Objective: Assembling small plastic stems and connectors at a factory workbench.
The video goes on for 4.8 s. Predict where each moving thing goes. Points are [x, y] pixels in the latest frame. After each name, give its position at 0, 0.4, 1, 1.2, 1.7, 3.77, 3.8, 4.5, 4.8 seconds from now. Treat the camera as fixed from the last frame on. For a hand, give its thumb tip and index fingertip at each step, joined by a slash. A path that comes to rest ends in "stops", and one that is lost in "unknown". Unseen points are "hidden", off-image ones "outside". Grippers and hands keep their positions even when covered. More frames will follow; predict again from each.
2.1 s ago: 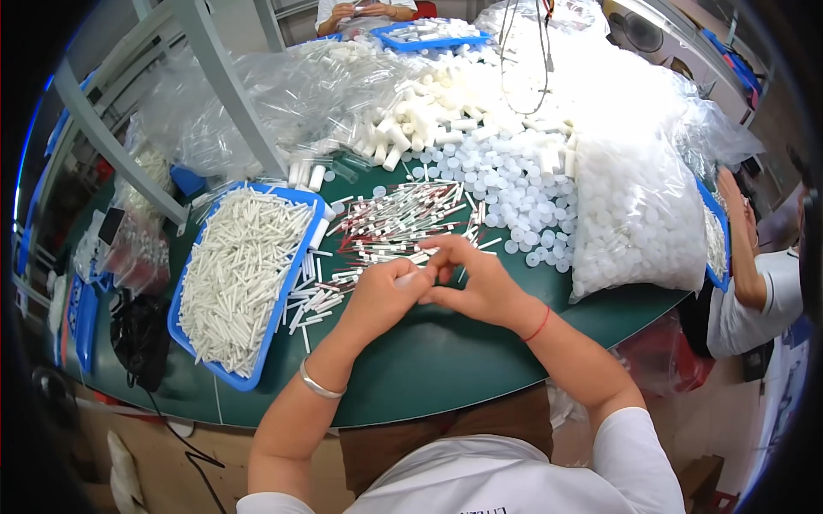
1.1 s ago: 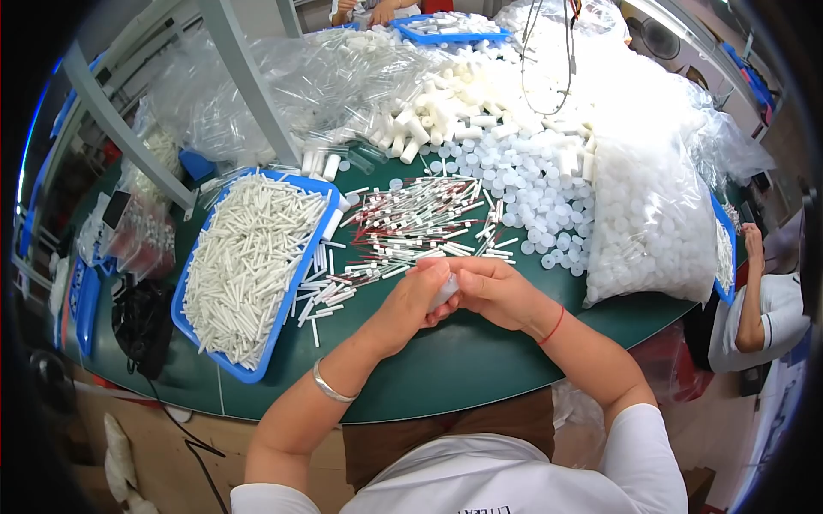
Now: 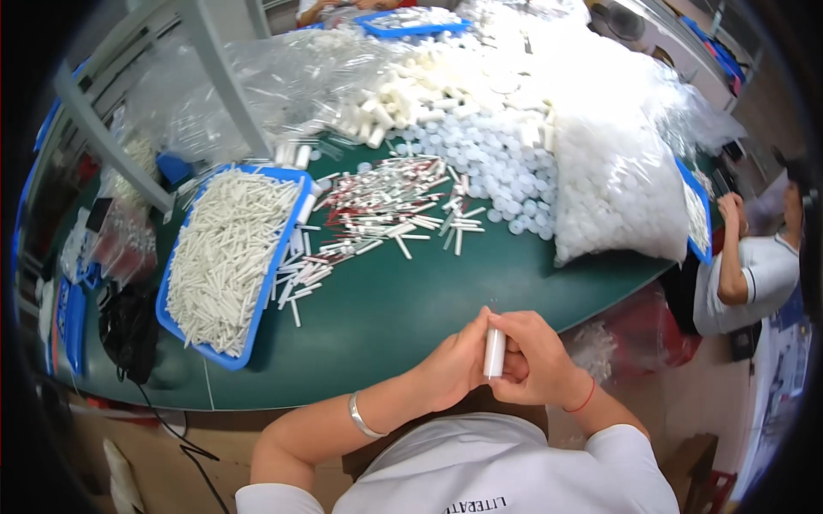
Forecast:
white stem with wires (first): hidden hidden hidden hidden hidden [406, 230] [405, 230] [445, 222] [540, 216]
left hand: [483, 304]/[522, 337] [327, 290]/[323, 276] [369, 258]/[376, 248] [372, 260]/[377, 251] [380, 261]/[380, 252] [387, 248]/[388, 242] [387, 247]/[389, 241] [435, 234]/[424, 220] [497, 227]/[494, 211]
right hand: [496, 369]/[493, 316] [558, 405]/[566, 390] [479, 290]/[483, 281] [385, 207]/[381, 198] [386, 194]/[390, 193] [396, 239]/[401, 234] [395, 241]/[399, 237] [457, 208]/[459, 208] [542, 199]/[536, 198]

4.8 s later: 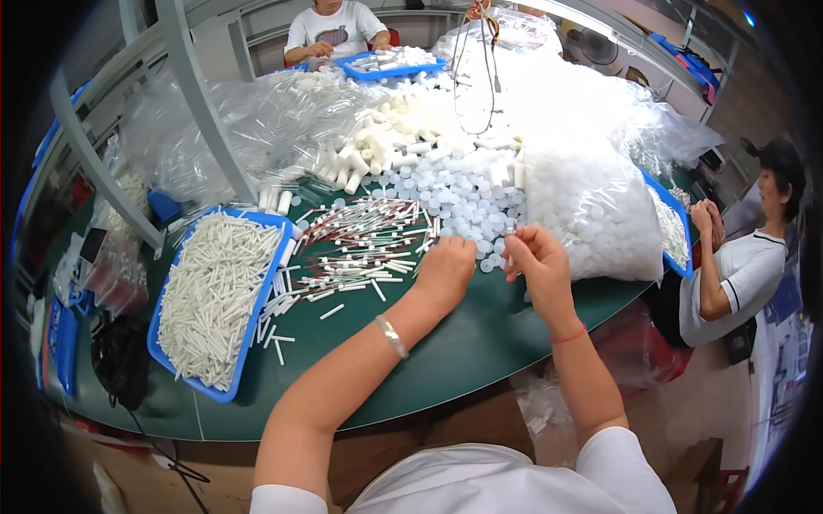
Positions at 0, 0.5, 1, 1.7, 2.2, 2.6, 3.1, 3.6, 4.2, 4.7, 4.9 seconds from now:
white foam cylinder (first): hidden hidden hidden hidden hidden [392, 234] [399, 263] [396, 278] [403, 273] [413, 252] [425, 239]
translucent round cap (first): hidden [441, 274] [441, 286] [432, 261] [439, 233] [441, 231] hidden hidden hidden hidden hidden
white stem with wires (first): [511, 253] [481, 282] [475, 289] [449, 258] [457, 232] [438, 239] [412, 248] [412, 260] hidden hidden hidden
left hand: [472, 265]/[469, 250] [439, 275]/[444, 264] [435, 288]/[439, 275] [428, 271]/[427, 256] [352, 172]/[359, 169] [391, 242]/[389, 232] [407, 272]/[403, 261] [394, 267]/[403, 266] [410, 270]/[400, 251] [313, 203]/[315, 193] [363, 217]/[363, 204]
right hand: [511, 237]/[507, 235] [480, 286]/[480, 276] [477, 295]/[478, 286] [442, 261]/[444, 268] [448, 233]/[453, 237] [447, 228]/[446, 230] [419, 259]/[415, 249] [417, 263]/[417, 257] [414, 292]/[403, 256] [417, 265]/[416, 242] [427, 250]/[425, 232]

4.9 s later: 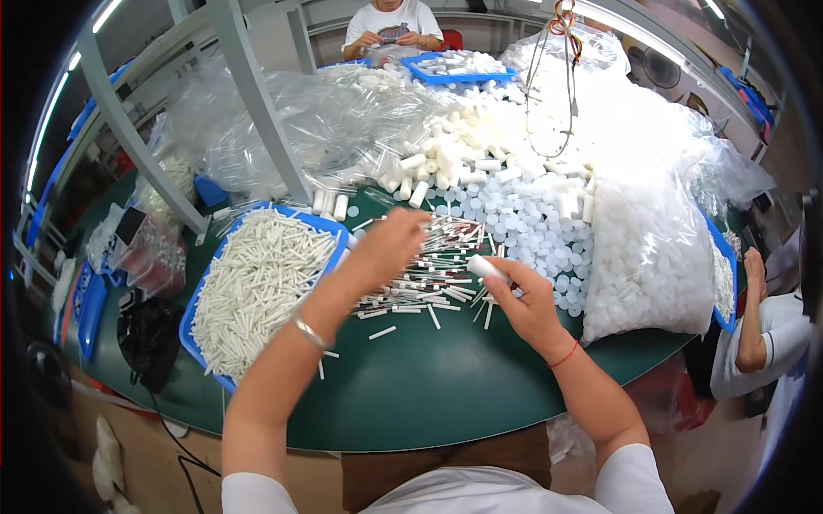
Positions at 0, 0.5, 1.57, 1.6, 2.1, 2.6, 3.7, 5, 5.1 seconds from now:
white foam cylinder (first): [486, 270] [442, 318] [463, 325] [463, 324] [454, 322] [550, 425] hidden hidden hidden
clear plastic tube (first): hidden [434, 318] [463, 325] [463, 324] [454, 322] [550, 425] hidden hidden hidden
left hand: [422, 235]/[423, 220] [458, 323]/[452, 315] [459, 308]/[461, 341] [456, 305]/[460, 340] [444, 283]/[465, 324] [503, 376]/[499, 385] [423, 327]/[426, 318] [443, 345]/[445, 338] [459, 343]/[461, 334]
right hand: [487, 282]/[487, 262] [466, 329]/[453, 311] [461, 338]/[432, 309] [460, 335]/[431, 308] [474, 303]/[457, 276] [539, 448]/[557, 399] [483, 290]/[474, 284] [459, 348]/[444, 321] [472, 342]/[463, 313]

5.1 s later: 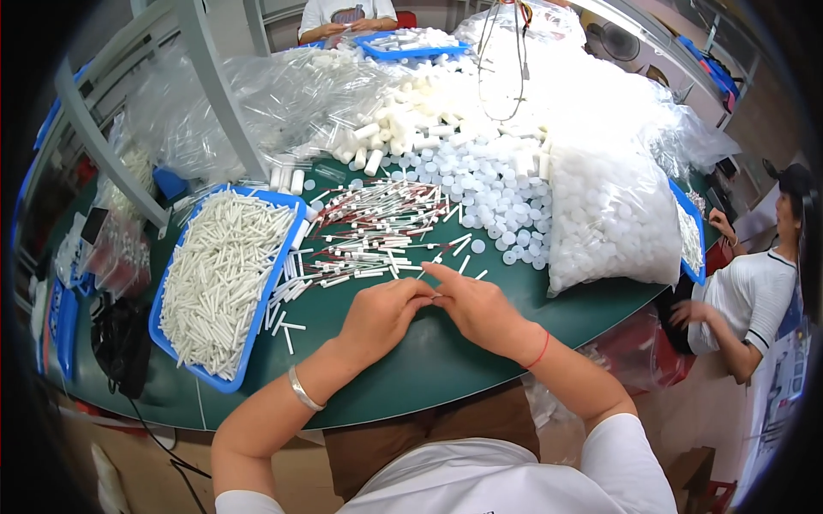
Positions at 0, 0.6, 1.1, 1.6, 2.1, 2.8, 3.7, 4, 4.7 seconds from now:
white foam cylinder (second): hidden hidden hidden hidden hidden hidden [404, 192] [420, 250] [416, 278]
translucent round cap (second): hidden [471, 245] [457, 260] [458, 261] [457, 257] [476, 218] hidden hidden hidden
white stem with wires (second): [435, 297] [527, 252] [503, 267] [506, 261] [485, 255] [491, 207] [466, 215] [432, 232] hidden
left hand: [426, 302]/[426, 293] [473, 256]/[477, 238] [458, 265]/[460, 245] [453, 264]/[459, 248] [455, 265]/[453, 253] [322, 182]/[325, 176] [398, 195]/[390, 193] [427, 258]/[425, 248] [413, 276]/[398, 256]
right hand: [438, 300]/[426, 271] [515, 254]/[512, 248] [490, 271]/[486, 262] [496, 270]/[493, 259] [470, 260]/[463, 257] [483, 210]/[476, 213] [464, 223]/[459, 211] [437, 245]/[438, 233] [434, 284]/[421, 257]

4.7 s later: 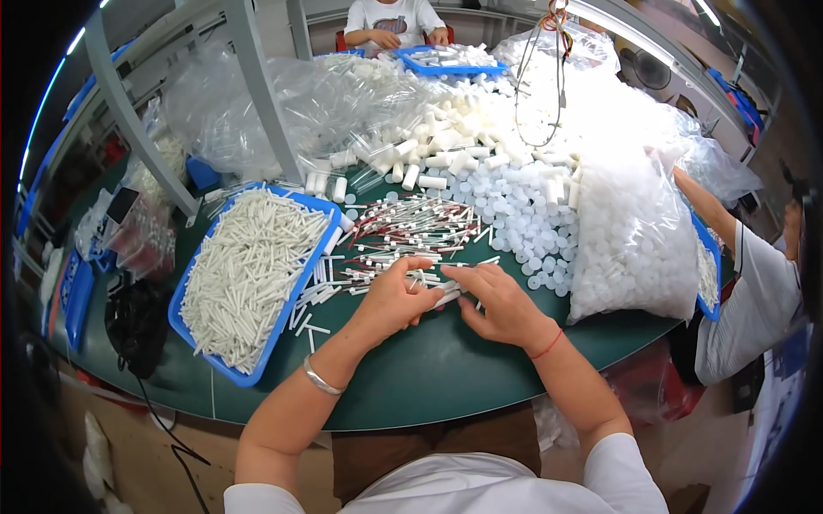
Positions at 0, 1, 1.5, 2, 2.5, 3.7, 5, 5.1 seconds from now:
white foam cylinder (second): [445, 294] [440, 306] [456, 296] [455, 308] [444, 303] hidden hidden hidden
clear plastic tube (second): hidden [436, 308] [456, 296] [455, 308] [444, 303] hidden hidden hidden
left hand: [442, 292]/[429, 271] [460, 305]/[443, 300] [449, 283]/[453, 310] [452, 282]/[459, 320] [433, 269]/[456, 298] [416, 294]/[422, 288] [445, 298]/[446, 291] [445, 300]/[446, 292]
right hand: [461, 302]/[452, 275] [449, 312]/[440, 282] [453, 304]/[441, 277] [462, 296]/[428, 280] [455, 325]/[450, 265] [564, 443]/[569, 433] [467, 302]/[463, 289] [464, 307]/[458, 289]

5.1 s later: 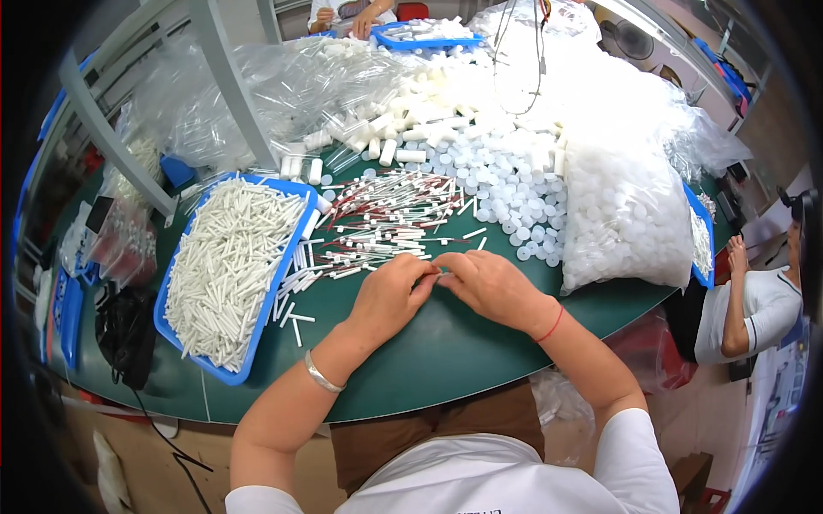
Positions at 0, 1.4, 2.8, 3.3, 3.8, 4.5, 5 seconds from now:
white foam cylinder (third): [410, 155] [410, 155] [411, 159] [449, 224] [443, 246] [454, 243] [460, 250]
translucent round cap (third): hidden [461, 220] [495, 219] hidden hidden [477, 243] hidden
white stem with wires (third): [441, 270] [515, 223] [521, 216] [484, 220] [458, 240] hidden hidden
left hand: [430, 278]/[431, 269] [457, 224]/[461, 208] [414, 157]/[413, 148] [449, 226]/[447, 215] [439, 242]/[438, 231] [446, 244]/[436, 219] [461, 235]/[453, 218]
right hand: [450, 283]/[443, 265] [502, 225]/[499, 216] [507, 214]/[500, 213] [485, 229]/[484, 217] [472, 247]/[469, 233] [474, 260]/[466, 229] [464, 261]/[464, 231]

